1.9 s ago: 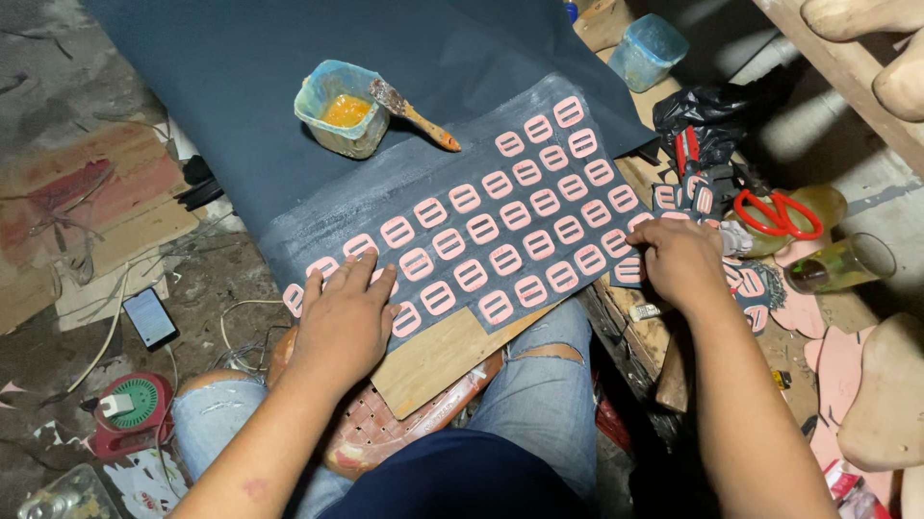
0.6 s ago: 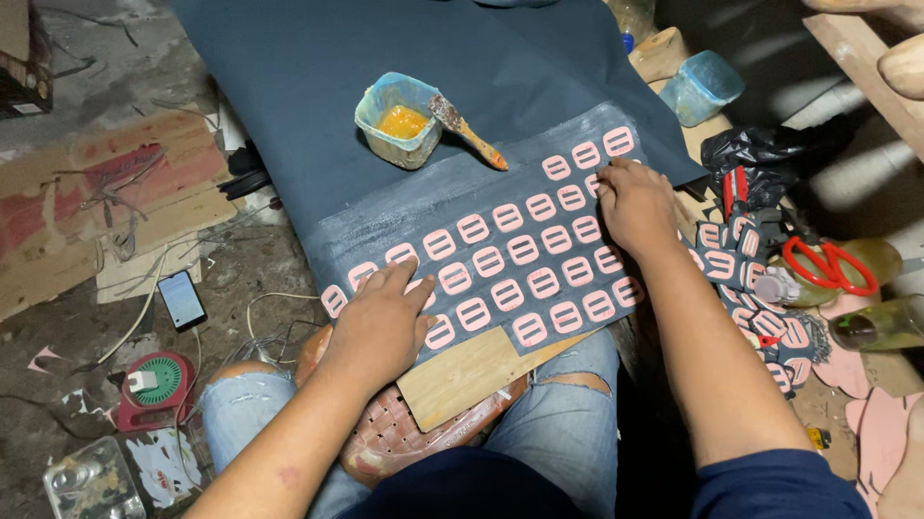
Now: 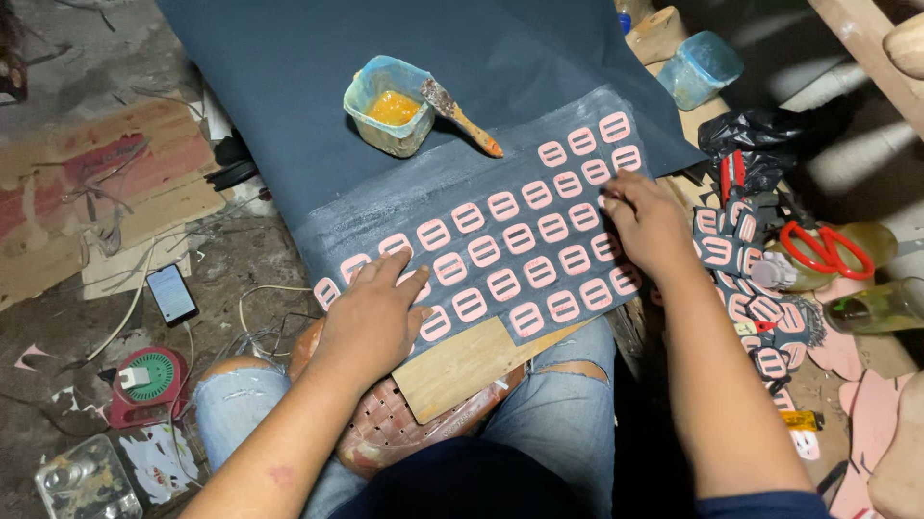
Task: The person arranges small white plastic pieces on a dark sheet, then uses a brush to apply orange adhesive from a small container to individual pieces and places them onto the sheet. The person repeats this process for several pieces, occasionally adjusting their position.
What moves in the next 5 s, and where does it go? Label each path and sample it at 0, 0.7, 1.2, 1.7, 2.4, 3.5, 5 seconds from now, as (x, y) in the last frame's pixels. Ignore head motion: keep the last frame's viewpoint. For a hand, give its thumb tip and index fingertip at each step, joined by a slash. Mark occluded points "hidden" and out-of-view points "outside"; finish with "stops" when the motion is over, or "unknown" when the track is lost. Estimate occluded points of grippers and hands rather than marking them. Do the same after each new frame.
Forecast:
left hand: (426, 315)/(425, 269) (426, 316)/(423, 270) (426, 315)/(424, 270) (427, 317)/(424, 271) (426, 318)/(423, 270) (424, 318)/(423, 270) (457, 338)/(446, 291)
right hand: (611, 202)/(612, 188) (576, 270)/(587, 258) (540, 230)/(543, 203) (539, 228)/(538, 203) (544, 313)/(548, 301) (473, 267)/(483, 239) (464, 259)/(470, 225)

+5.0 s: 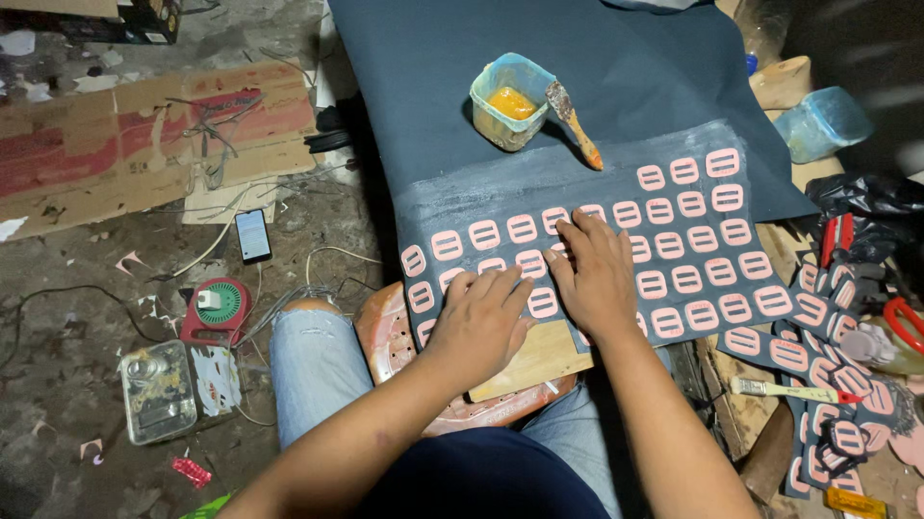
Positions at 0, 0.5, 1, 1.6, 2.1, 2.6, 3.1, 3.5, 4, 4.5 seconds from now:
left hand: (528, 326)/(528, 280) (503, 266)/(513, 220) (444, 226)/(454, 200) (408, 279)/(419, 255) (468, 339)/(473, 308) (429, 317)/(392, 278) (403, 306)/(408, 294) (403, 295)/(417, 280) (401, 193)/(410, 178) (394, 272)/(397, 277)
right hand: (548, 255)/(561, 225) (545, 253)/(561, 222) (547, 254)/(560, 224) (546, 254)/(559, 223) (547, 253)/(564, 220) (608, 250)/(625, 229) (690, 361)/(689, 350) (706, 342)/(703, 336) (796, 249)/(777, 251) (758, 281)/(765, 266)

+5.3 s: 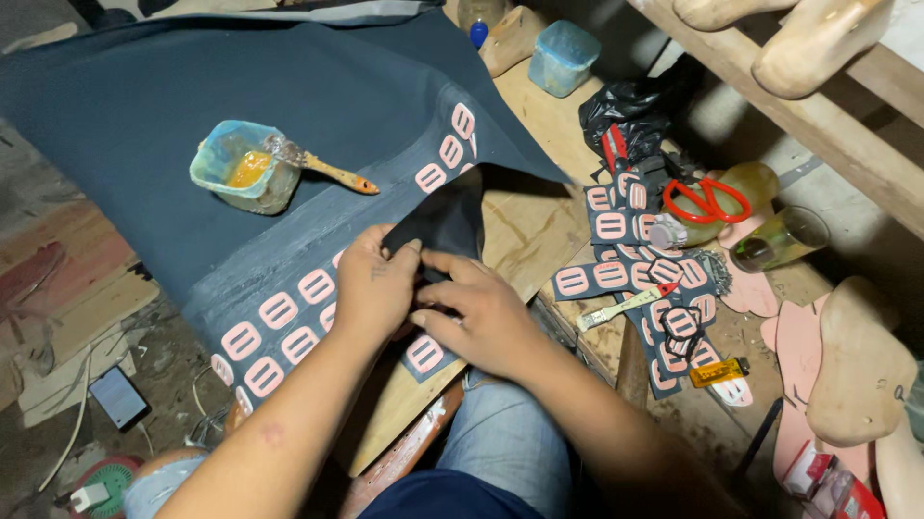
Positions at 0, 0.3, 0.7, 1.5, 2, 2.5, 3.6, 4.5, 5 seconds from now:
dark sheet with pink buckle cutouts: (318, 216) (320, 207) (313, 202) (309, 219) (323, 221) (326, 224) (335, 186) (356, 209) (356, 209)
left hand: (417, 245)/(411, 234) (368, 263)/(366, 253) (355, 275)/(358, 273) (335, 303)/(336, 286) (373, 291)/(372, 282) (389, 300)/(386, 292) (472, 354)/(484, 291) (488, 325)/(503, 276) (478, 351)/(489, 305)
right hand: (434, 310)/(439, 301) (561, 159)/(572, 152) (524, 151)/(543, 161) (473, 209)/(524, 182) (526, 185)/(542, 164) (625, 158)/(647, 143) (637, 229)/(645, 185) (602, 402)/(608, 392) (580, 418)/(583, 412)

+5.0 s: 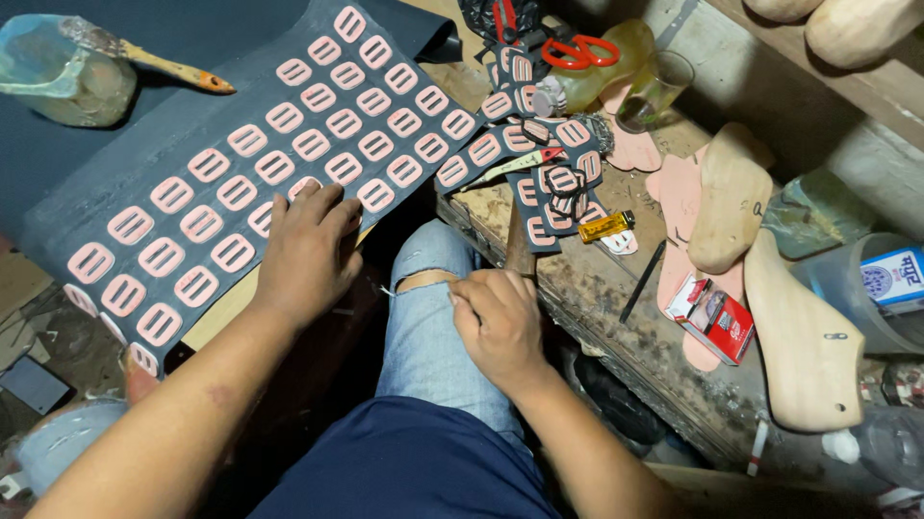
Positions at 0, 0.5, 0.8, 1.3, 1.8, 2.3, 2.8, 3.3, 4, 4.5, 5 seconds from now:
bright green cloth bag: hidden hidden hidden outside outside outside outside outside outside (45, 441) (73, 430)
left hand: (355, 256)/(354, 202) (328, 300)/(310, 251) (185, 348)/(173, 335) (164, 402)/(125, 363) outside outside outside outside outside outside outside
right hand: (454, 296)/(452, 287) (611, 232)/(638, 218) (647, 231)/(659, 229) (321, 247)/(313, 202) (249, 277)/(238, 241) (242, 254)/(240, 225) (197, 259)/(183, 209) (71, 462)/(43, 471) outside (58, 478)/(38, 462) (17, 433)/(10, 409)

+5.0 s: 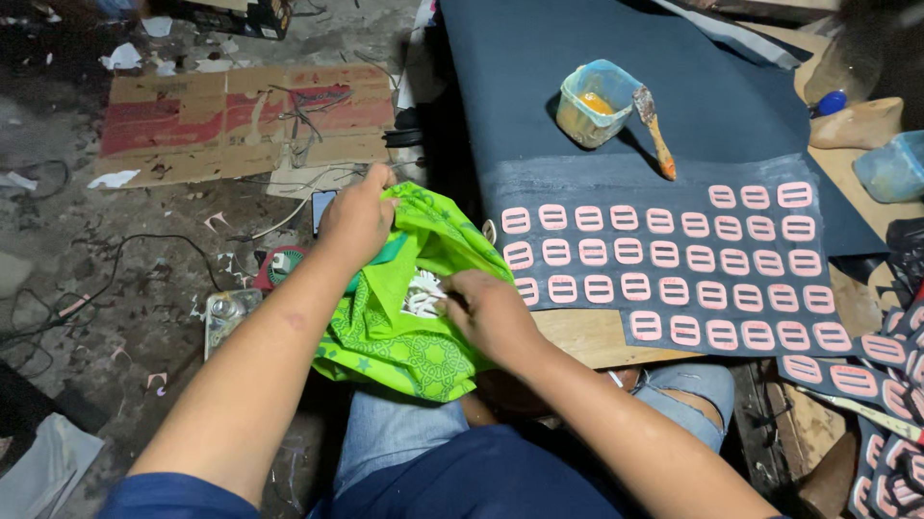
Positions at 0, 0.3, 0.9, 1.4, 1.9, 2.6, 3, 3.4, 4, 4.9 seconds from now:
orange-handled glue brush: (654, 134) (654, 134) (654, 134) (654, 134) (654, 134) (654, 134) (654, 134) (669, 125) (637, 76) (619, 88)
bright green cloth bag: (404, 303) (401, 308) (395, 309) (271, 381) (150, 479) (270, 409) stops
white plastic buckle: hidden (447, 305) (453, 292) (507, 295) (510, 297) (466, 352) (486, 319) (460, 328) stops
left hand: (403, 194)/(394, 175) (391, 220)/(386, 187) (424, 354)/(397, 264) (182, 416)/(186, 392) (29, 486)/(39, 459) (408, 366)/(428, 357) (472, 319)/(487, 319) (448, 325)/(460, 324) (446, 328)/(452, 324) (442, 340)/(448, 340)
right hand: (431, 301)/(438, 284) (467, 286)/(464, 278) (479, 300)/(478, 292) (526, 307)/(530, 290) (524, 310)/(528, 296) (493, 366)/(485, 354) (612, 179)/(593, 177) (685, 98)/(658, 103) (621, 85)/(633, 74) (604, 106)/(613, 94)

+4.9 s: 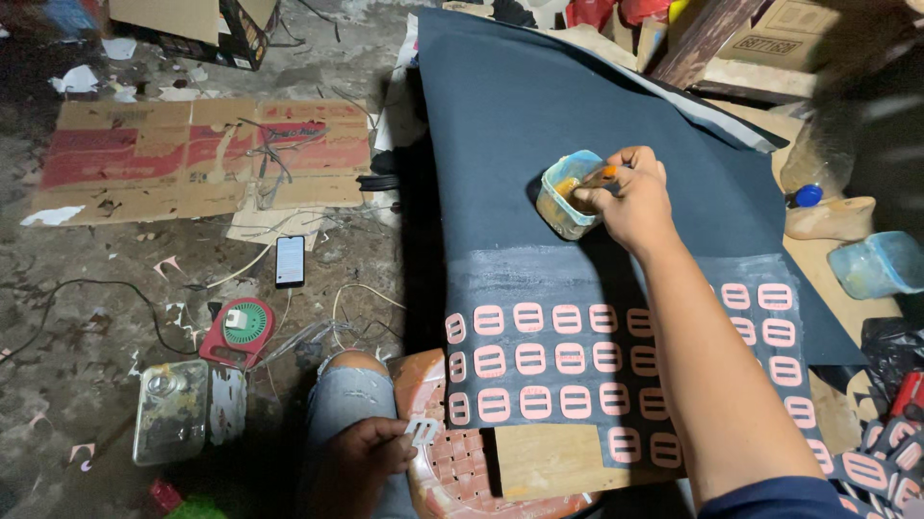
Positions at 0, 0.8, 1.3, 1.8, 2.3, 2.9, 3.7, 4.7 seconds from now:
orange-handled glue brush: (598, 177) (588, 428) (610, 439) (564, 469) (562, 466) (668, 275) (653, 165) (602, 412)
white plastic buckle: (422, 431) (487, 402) (497, 396) (497, 384) (489, 395) (471, 394) (454, 400) (491, 388)
left hand: (401, 443)/(409, 437) (469, 415)/(476, 400) (480, 411)/(489, 397) (477, 404)/(486, 391) (470, 396)/(481, 390) (453, 400)/(463, 392) (434, 406)/(446, 397) (468, 397)/(479, 386)
right hand: (582, 196)/(592, 184) (554, 441)/(560, 418) (575, 449)/(581, 425) (541, 477)/(542, 458) (536, 458)/(537, 434) (648, 278)/(658, 258) (638, 154)/(634, 155) (560, 428)/(569, 410)

